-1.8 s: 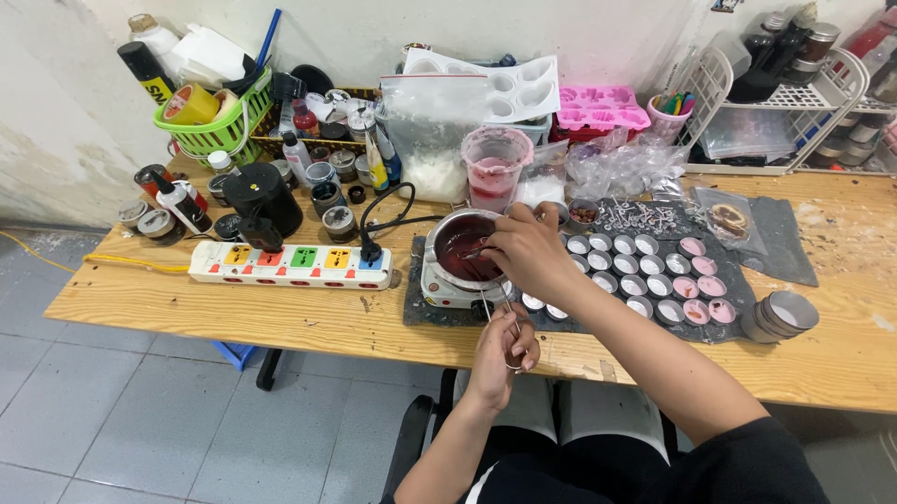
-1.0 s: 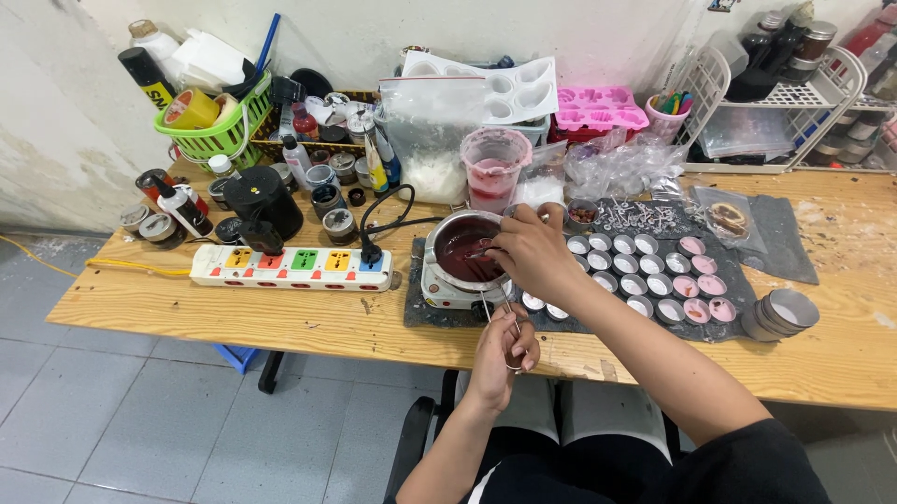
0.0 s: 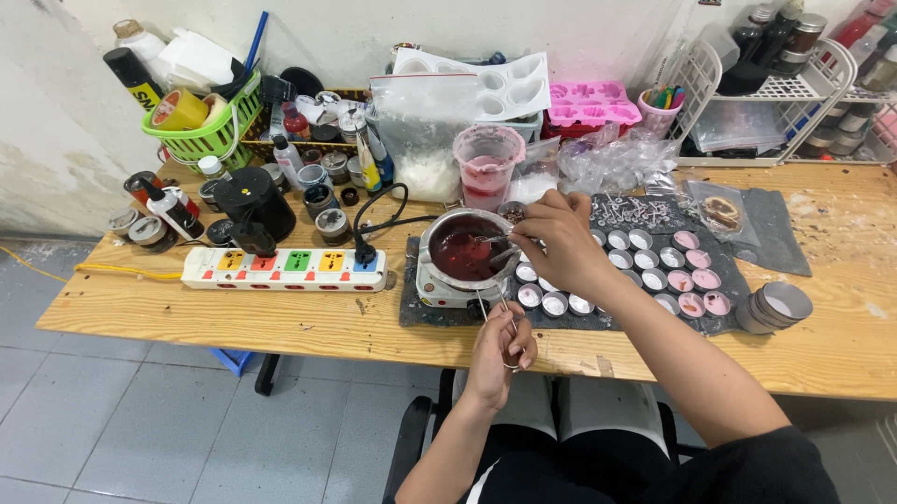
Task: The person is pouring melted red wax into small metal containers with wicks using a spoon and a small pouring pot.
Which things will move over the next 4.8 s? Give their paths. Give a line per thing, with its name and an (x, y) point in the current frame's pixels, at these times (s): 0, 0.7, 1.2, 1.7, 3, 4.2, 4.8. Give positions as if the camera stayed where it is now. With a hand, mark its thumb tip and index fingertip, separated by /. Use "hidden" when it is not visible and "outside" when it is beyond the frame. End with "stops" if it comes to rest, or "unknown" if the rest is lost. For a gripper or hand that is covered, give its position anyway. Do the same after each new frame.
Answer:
metal tweezers: (510, 238) (534, 229) (535, 226) (518, 237) (576, 213) (634, 197) (538, 230)
right hand: (514, 242)/(518, 240) (536, 231)/(539, 228) (544, 231)/(544, 225) (513, 245)/(519, 237) (580, 219)/(584, 215) (625, 198)/(631, 198) (548, 220)/(549, 211)

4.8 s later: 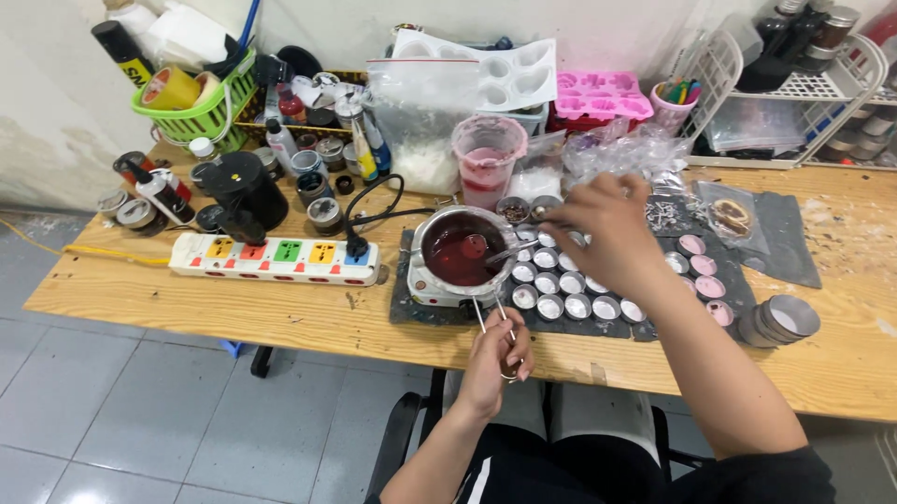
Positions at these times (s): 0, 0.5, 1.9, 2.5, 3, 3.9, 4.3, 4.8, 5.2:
metal tweezers: (535, 242) (492, 244) (522, 241) (511, 243) (502, 262) (519, 251) (501, 254) (502, 251) (518, 251)
metal tealight cup with pink wax: (474, 246) (480, 249) (493, 237) (491, 239) (478, 251) (482, 254) (477, 248) (486, 245) (491, 249)
right hand: (547, 233)/(548, 223) (494, 250)/(501, 254) (526, 248)/(532, 248) (521, 260)/(517, 257) (519, 274)/(510, 265) (545, 277)/(529, 264) (515, 266)/(516, 263) (510, 256)/(514, 256) (529, 259)/(534, 261)

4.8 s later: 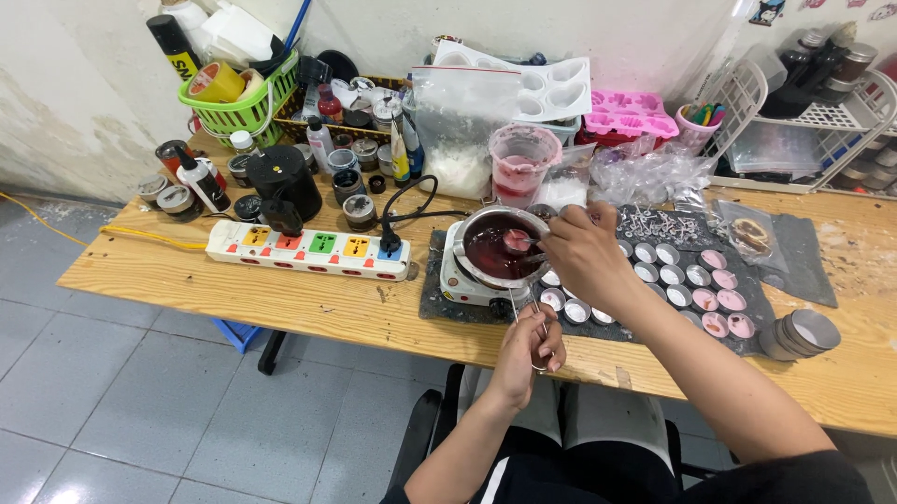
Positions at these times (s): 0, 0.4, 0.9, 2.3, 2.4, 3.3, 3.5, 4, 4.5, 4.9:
metal tweezers: (538, 244) (556, 243) (535, 247) (573, 276) (573, 276) (577, 283) (580, 281) (586, 276) (653, 255) (765, 241)
metal tealight cup with pink wax: (517, 241) (524, 244) (509, 240) (540, 258) (539, 259) (540, 257) (545, 255) (550, 250) (607, 215) hidden
right hand: (545, 249)/(549, 250) (566, 251)/(571, 253) (541, 256)/(550, 250) (596, 292)/(586, 291) (596, 293)/(588, 291) (586, 291)/(590, 290) (594, 291)/(588, 292) (602, 290)/(592, 288) (669, 270)/(669, 264) (754, 250)/(759, 250)

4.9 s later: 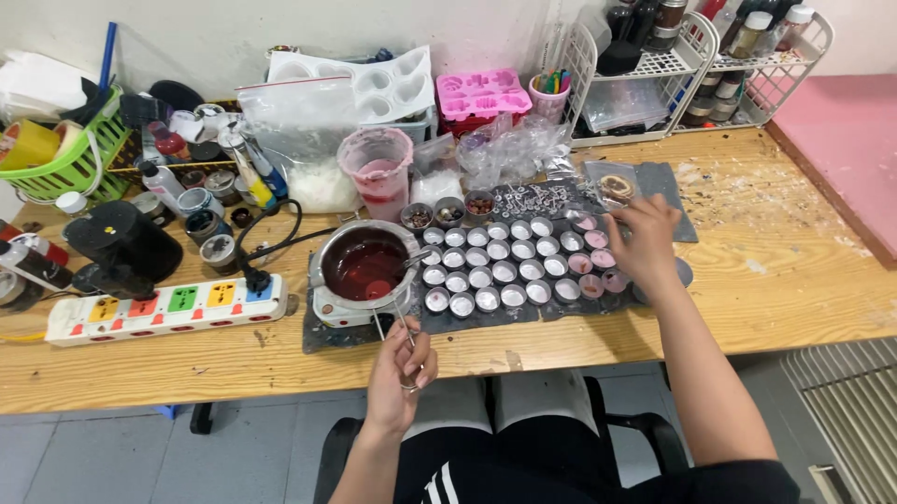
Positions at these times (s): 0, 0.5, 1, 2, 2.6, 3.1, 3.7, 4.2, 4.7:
small steel melting pot with wire handle: (364, 265) (368, 265) (373, 268) (368, 271) (367, 273) (368, 273) (377, 272) stops
metal tweezers: (612, 209) (596, 209) (603, 221) (650, 244) (618, 245) (613, 231) (534, 220) (398, 259) (506, 251)
metal tealight cup with pink wax: (580, 263) (580, 263) (580, 263) (580, 263) (580, 263) (585, 270) (462, 254) (367, 274) (342, 276)
left hand: (399, 329)/(418, 332) (396, 333)/(426, 333) (395, 332)/(430, 311) (417, 327)/(441, 318) (413, 317)/(435, 318) (421, 323)/(440, 321) (430, 333)/(446, 329) (439, 338)/(455, 335) (442, 338)/(458, 338)
right hand: (605, 219)/(610, 218) (586, 221)/(596, 225) (592, 226)/(601, 224) (629, 240)/(632, 236) (598, 246)/(610, 245) (600, 231)/(604, 224) (527, 214)/(527, 202) (386, 260)/(383, 247) (502, 256)/(511, 243)

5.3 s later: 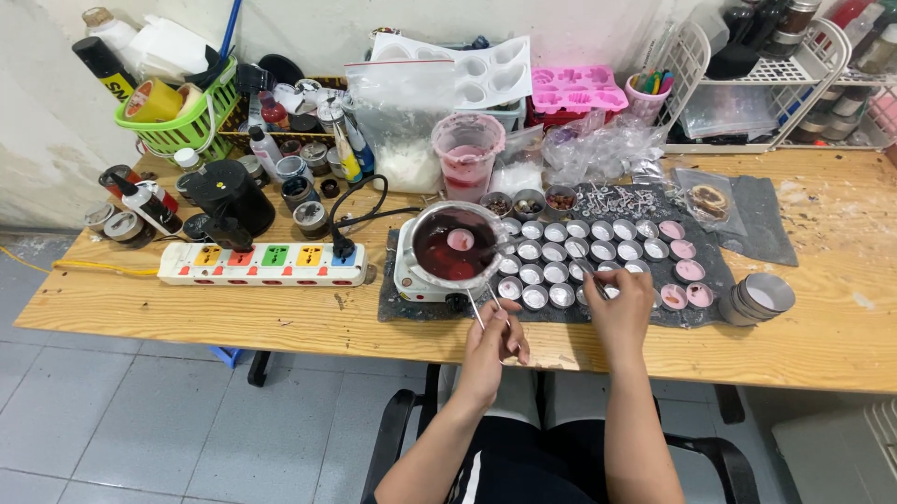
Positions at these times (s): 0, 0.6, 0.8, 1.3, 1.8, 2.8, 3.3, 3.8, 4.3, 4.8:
metal spoon: (498, 248) (498, 248) (478, 235) (482, 237) (477, 229) (488, 237) (477, 227) (472, 235) (472, 232) (483, 236)
metal tealight cup with pink wax: (461, 239) (461, 239) (461, 239) (423, 229) (421, 235) (420, 255) (420, 228) hidden hidden hidden
right hand: (587, 277)/(599, 278) (516, 252)/(520, 226) (486, 234)/(480, 234) (495, 224)/(488, 234) (513, 207)/(498, 217) (520, 207)/(505, 224) (511, 215)/(504, 213) (488, 241)/(489, 231) (495, 228)/(484, 226) (500, 223)/(496, 230)

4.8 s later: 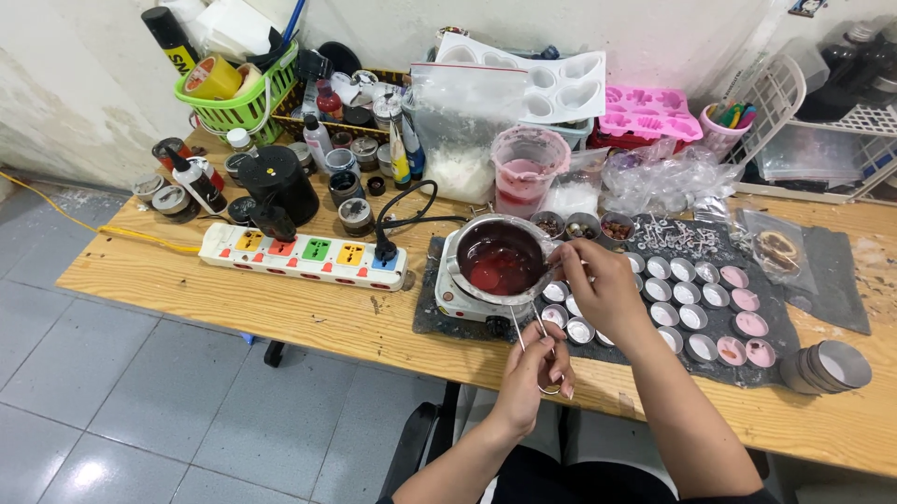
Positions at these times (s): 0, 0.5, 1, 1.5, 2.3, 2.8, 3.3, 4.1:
metal spoon: (545, 265) (553, 256) (532, 261) (530, 264) (505, 266) (526, 262) (538, 277) (535, 268)
left hand: (546, 338)/(559, 341) (546, 339)/(560, 342) (546, 339)/(561, 341) (544, 338)/(561, 341) (542, 338)/(559, 338) (534, 335)/(555, 334) (531, 338)/(555, 340) (527, 332)/(549, 345)
right hand: (564, 251)/(556, 257) (594, 228)/(575, 240) (578, 263)/(569, 264) (549, 291)/(540, 274) (531, 285)/(523, 273) (535, 285)/(535, 271) (547, 285)/(548, 272) (549, 276)/(551, 266)

